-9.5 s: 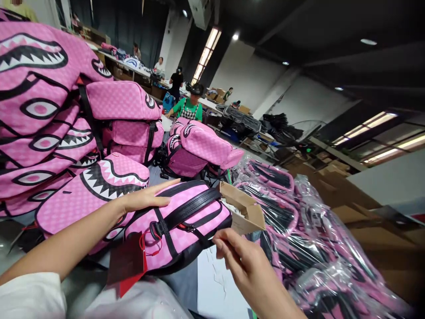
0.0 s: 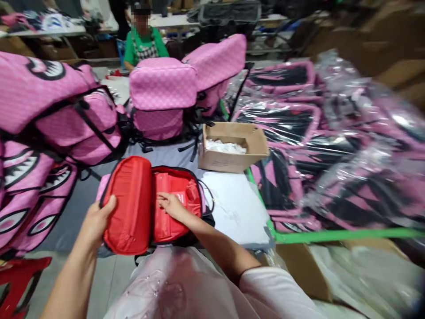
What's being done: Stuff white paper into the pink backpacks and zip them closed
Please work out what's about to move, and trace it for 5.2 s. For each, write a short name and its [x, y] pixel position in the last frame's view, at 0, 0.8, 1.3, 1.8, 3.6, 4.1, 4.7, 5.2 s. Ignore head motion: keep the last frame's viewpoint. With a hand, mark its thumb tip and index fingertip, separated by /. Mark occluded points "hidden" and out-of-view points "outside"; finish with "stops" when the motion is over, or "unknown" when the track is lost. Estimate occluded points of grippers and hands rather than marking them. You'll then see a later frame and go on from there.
pink shark-mouth backpack with red lining: [147, 206] [152, 205] [148, 210] [144, 212] [145, 213] [133, 215] [117, 217] [94, 212]
white paper sheet: [236, 209] [232, 204] [214, 207] [215, 214] [221, 216] [217, 211] [217, 211] [166, 210]
left hand: [122, 199]/[123, 200] [141, 197]/[136, 200] [130, 198]/[127, 201] [115, 208]/[112, 210] [123, 208]/[116, 206] unknown
right hand: [161, 197]/[159, 193] [248, 198]/[255, 189] [225, 202]/[231, 195] [238, 200]/[239, 199] [235, 204]/[230, 204] [228, 195]/[228, 198] [223, 186]/[221, 181] [151, 208]/[152, 195]

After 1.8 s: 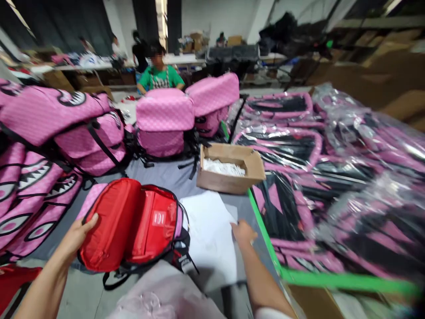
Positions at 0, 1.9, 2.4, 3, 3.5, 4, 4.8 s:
pink shark-mouth backpack with red lining: [131, 226] [132, 227] [120, 228] [103, 228] [84, 221] [85, 218] [96, 219]
white paper sheet: [209, 237] [214, 241] [211, 234] [209, 233] [158, 227] [164, 230] [172, 233]
right hand: [234, 224]/[236, 223] [230, 228]/[225, 228] [223, 217]/[223, 221] [213, 207]/[212, 201] [142, 223]/[145, 210] unknown

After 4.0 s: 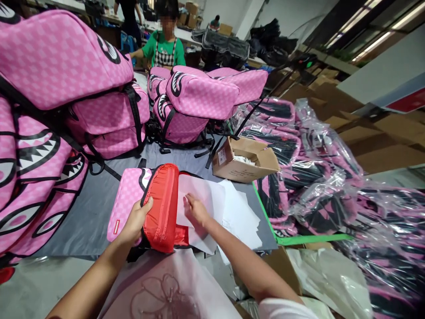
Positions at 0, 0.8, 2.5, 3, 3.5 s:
pink shark-mouth backpack with red lining: [153, 209] [162, 209] [166, 210] [174, 214] [172, 210]
left hand: [157, 197]/[159, 195] [154, 197]/[156, 196] [150, 196]/[150, 199] [154, 208]/[157, 200] [179, 199]/[173, 186]

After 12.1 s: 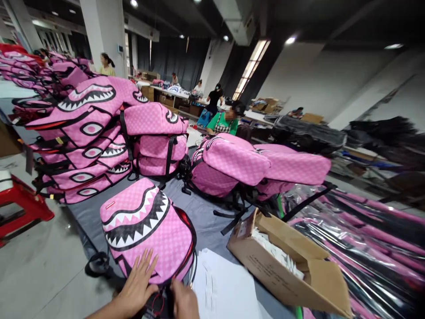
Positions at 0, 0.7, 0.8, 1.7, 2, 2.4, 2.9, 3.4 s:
pink shark-mouth backpack with red lining: [147, 237] [156, 240] [158, 249] [147, 217] [137, 215] [136, 204] [128, 192] [125, 187]
left hand: [155, 282]/[159, 258] [169, 276]/[183, 255] [163, 285]/[182, 264] [150, 179]/[163, 171] [174, 180]/[183, 181] [177, 178]/[171, 177] [169, 176]/[169, 175] [163, 169]/[164, 172]
right hand: [178, 285]/[172, 289] [211, 231]/[206, 232] [205, 218]/[202, 220] [197, 206]/[191, 201] [187, 195]/[181, 191] [183, 187]/[177, 181] [169, 170]/[167, 172] [164, 167]/[163, 171]

